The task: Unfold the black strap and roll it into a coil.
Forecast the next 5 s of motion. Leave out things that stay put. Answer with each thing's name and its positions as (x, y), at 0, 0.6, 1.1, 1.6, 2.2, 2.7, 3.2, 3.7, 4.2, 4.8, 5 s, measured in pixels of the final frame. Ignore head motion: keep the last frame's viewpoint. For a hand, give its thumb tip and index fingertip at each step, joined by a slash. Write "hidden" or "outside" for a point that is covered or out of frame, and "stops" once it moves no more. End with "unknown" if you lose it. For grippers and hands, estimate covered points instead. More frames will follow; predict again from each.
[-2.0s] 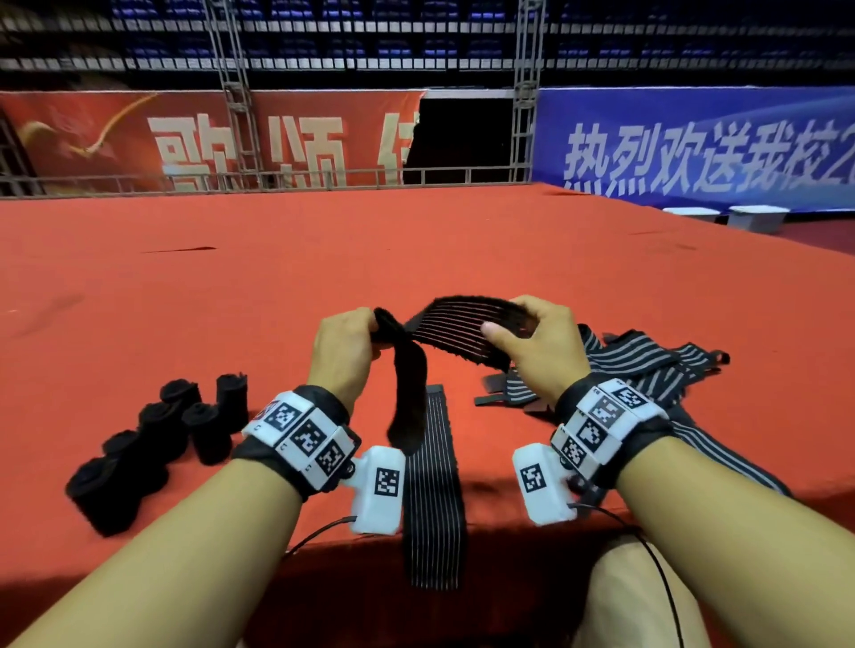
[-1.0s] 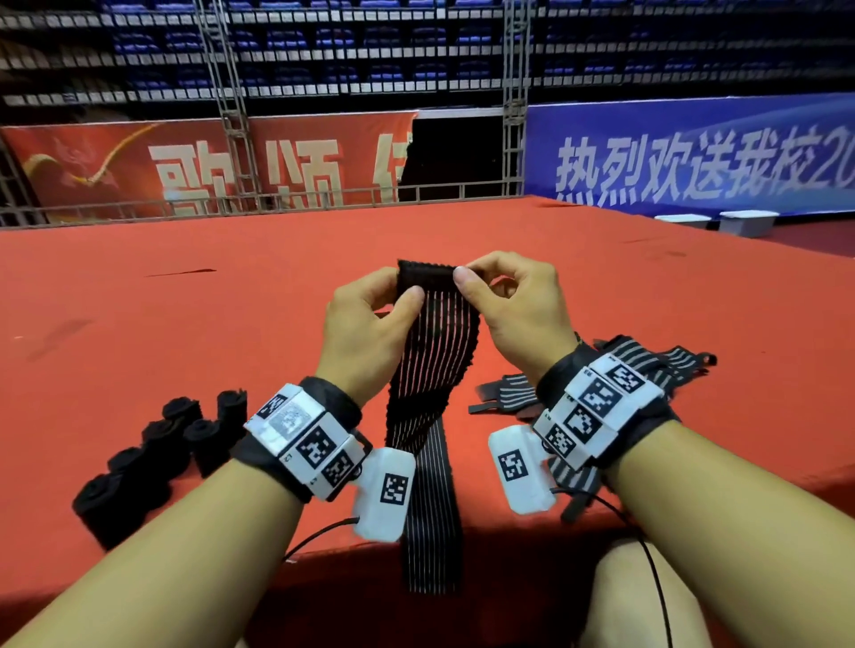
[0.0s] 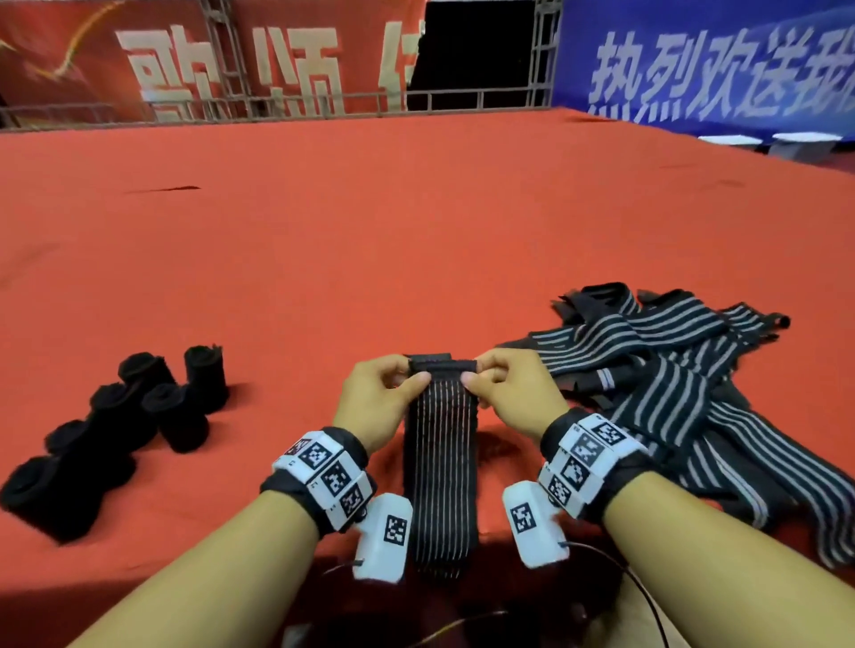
left hand: (427, 374)/(426, 382) (415, 359)/(410, 364) (412, 355)/(402, 359) (414, 365)/(404, 364) (422, 378)/(401, 365) (440, 445)/(398, 460) (429, 419)/(428, 429) (394, 440)/(413, 427) (418, 422)/(424, 440) (416, 487)/(407, 452) (427, 509)/(418, 449)
right hand: (463, 377)/(473, 383) (444, 352)/(457, 370) (444, 368)/(452, 377) (446, 365)/(458, 377) (442, 370)/(457, 380) (433, 401)/(458, 390) (455, 444)/(471, 446) (448, 439)/(468, 446) (464, 415)/(485, 445) (449, 478)/(444, 418) (447, 444)/(464, 386)

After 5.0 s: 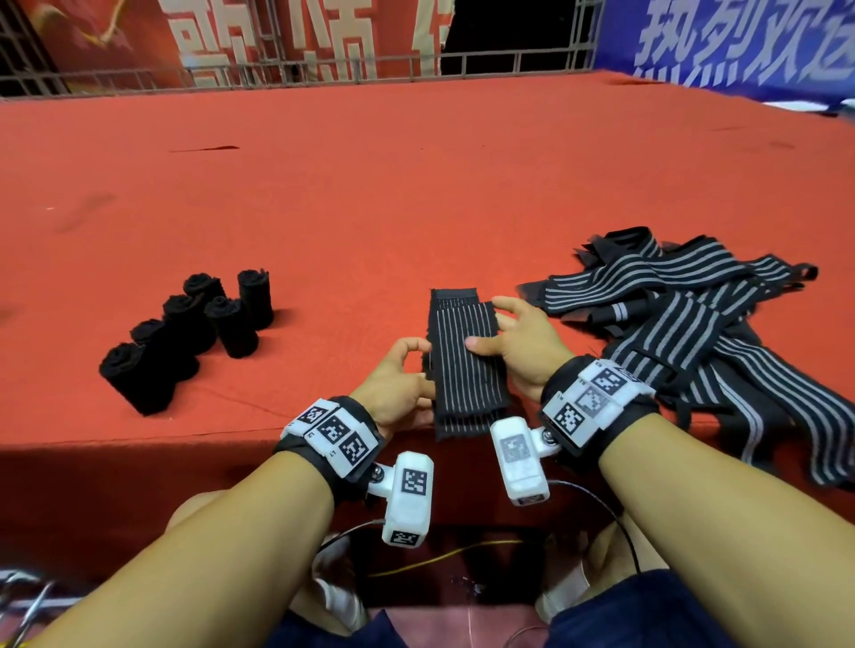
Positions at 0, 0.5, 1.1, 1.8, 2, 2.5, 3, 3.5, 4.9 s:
black strap with thin white stripes: (465, 362) (464, 360) (456, 344) (456, 352) stops
left hand: (445, 400)/(440, 353) (422, 384)/(453, 337) (445, 365)/(440, 347) (447, 339)/(455, 347) (446, 357)/(447, 351) (449, 370)/(449, 356) (452, 369)/(449, 369) (456, 376)/(453, 361) (437, 375)/(440, 363)
right hand: (465, 348)/(483, 303) (464, 350)/(486, 306) (455, 347)/(472, 317) (461, 340)/(458, 332) (463, 357)/(462, 339) (459, 375)/(458, 350) (463, 367)/(463, 365) (466, 367)/(468, 360) (476, 365)/(472, 357)

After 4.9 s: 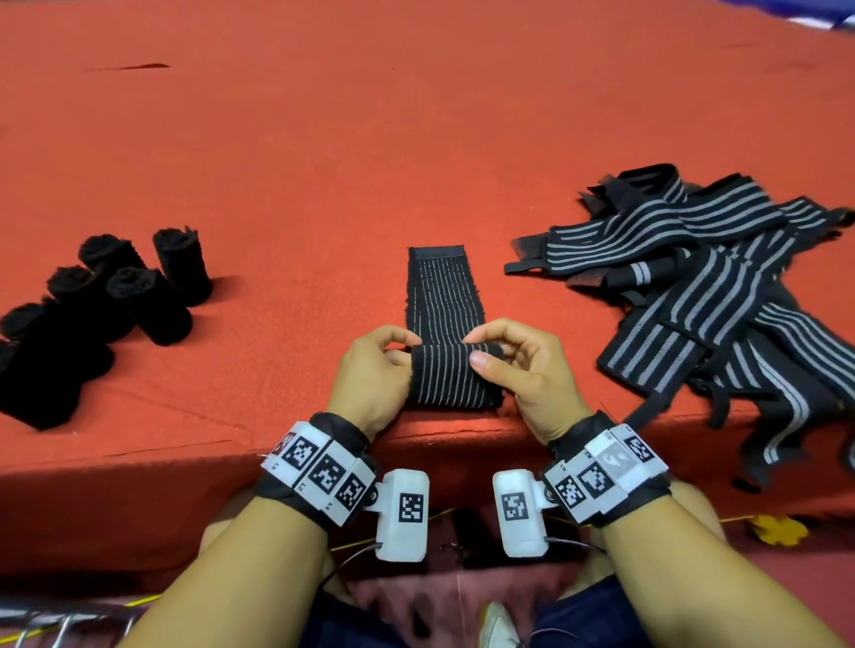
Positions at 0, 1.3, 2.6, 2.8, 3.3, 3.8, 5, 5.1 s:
left hand: (421, 361)/(425, 347) (430, 355)/(440, 350) (444, 378)/(433, 347) (439, 368)/(432, 350) (441, 364)/(436, 349) (442, 382)/(438, 347) (438, 369)/(432, 343) (440, 375)/(436, 348)
right hand: (473, 357)/(466, 344) (455, 356)/(457, 349) (453, 363)/(450, 360) (446, 379)/(445, 342) (443, 369)/(445, 359) (457, 352)/(449, 352) (446, 372)/(446, 351) (444, 365)/(443, 350)

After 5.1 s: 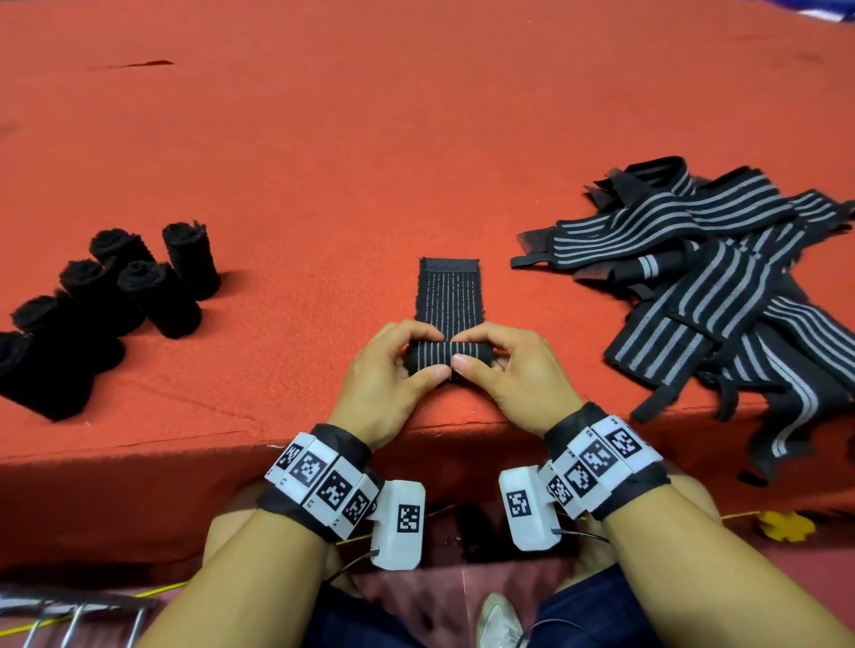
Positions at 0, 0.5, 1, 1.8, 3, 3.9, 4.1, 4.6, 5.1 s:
black strap with thin white stripes: (449, 337) (448, 339) (448, 341) (447, 345) (450, 353) (446, 354) (448, 354) (450, 346) (451, 346)
left hand: (448, 368)/(444, 341) (449, 356)/(439, 340) (444, 350)/(442, 346) (448, 350)/(447, 343) (460, 367)/(448, 342) (451, 360)/(440, 328) (456, 375)/(442, 333) (452, 345)/(443, 341) (456, 351)/(443, 334)
right hand: (452, 358)/(451, 343) (457, 357)/(457, 340) (455, 374)/(449, 340) (454, 359)/(450, 342) (455, 368)/(455, 340) (454, 348)/(459, 335) (456, 344)/(461, 341) (456, 341)/(458, 324) (466, 322)/(461, 343)

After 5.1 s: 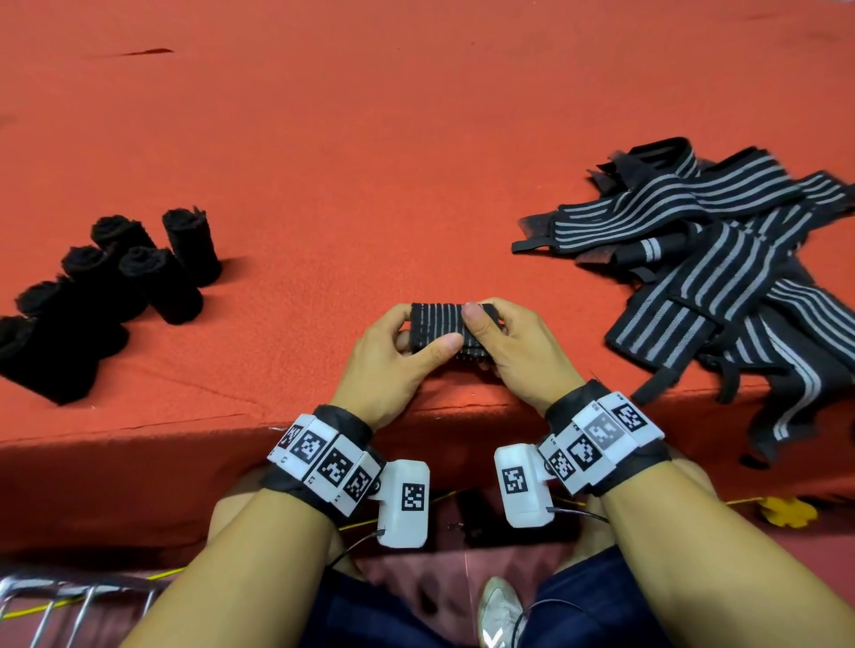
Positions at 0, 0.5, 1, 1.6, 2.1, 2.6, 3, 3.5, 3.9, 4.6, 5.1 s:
black strap with thin white stripes: (450, 329) (448, 324) (297, 308) (128, 319) (134, 317) stops
black strap with wide grey stripes: (665, 199) (665, 199) (665, 199) (665, 199) (665, 199) (665, 199) (665, 199) (665, 199) (665, 199) (738, 187) (757, 148)
left hand: (455, 334)/(442, 318) (446, 323)/(441, 322) (319, 330)/(282, 311) (164, 370)/(93, 313) (172, 369)/(111, 317) (202, 341)/(191, 317) (480, 289)/(482, 279) (678, 285)/(676, 279) (670, 222)/(688, 183) (679, 222)/(656, 207) (707, 190)/(687, 193)
right hand: (465, 304)/(461, 327) (452, 321)/(448, 328) (311, 309)/(335, 289) (163, 355)/(127, 292) (166, 354)/(154, 302) (202, 324)/(190, 297) (480, 273)/(471, 250) (693, 274)/(692, 255) (698, 254)/(705, 231) (680, 254)/(694, 228) (666, 259)/(686, 212)

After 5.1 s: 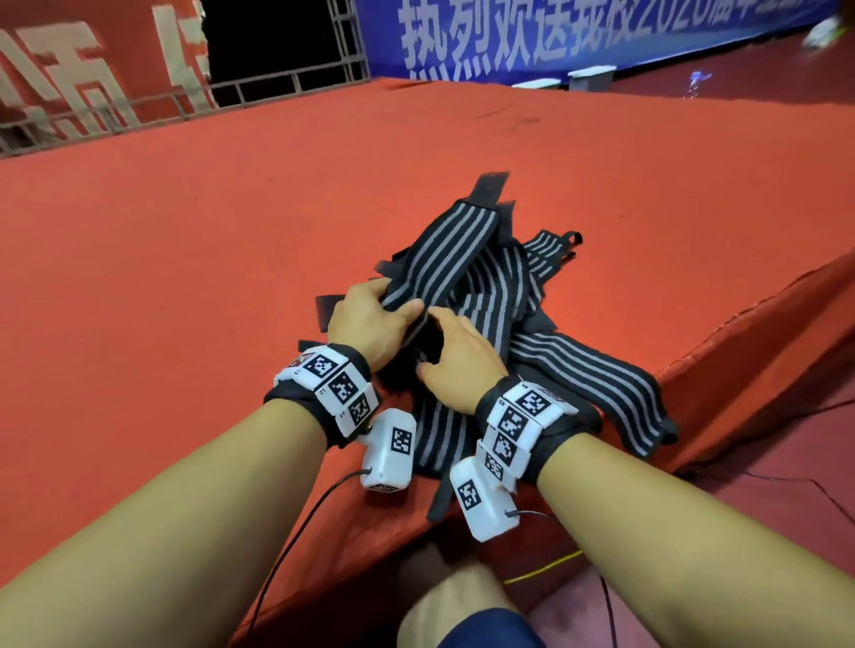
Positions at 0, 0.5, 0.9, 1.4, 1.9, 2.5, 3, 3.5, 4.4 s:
black strap with wide grey stripes: (441, 257) (402, 270) (357, 277) (325, 340) (281, 353) (324, 387) (279, 377) (269, 397) (238, 388)
left hand: (422, 298)/(414, 301) (334, 309)/(341, 315) (233, 380)/(247, 365) (179, 370)/(184, 356) (72, 387)/(48, 371) (191, 398)/(220, 348) (75, 416)/(129, 394) (27, 459)/(83, 427) outside
right hand: (420, 362)/(425, 313) (369, 340)/(396, 309) (377, 262)/(384, 260) (267, 368)/(297, 340) (251, 429)/(253, 423) (200, 445)/(199, 364) (204, 435)/(209, 419) (75, 421)/(103, 389) outside

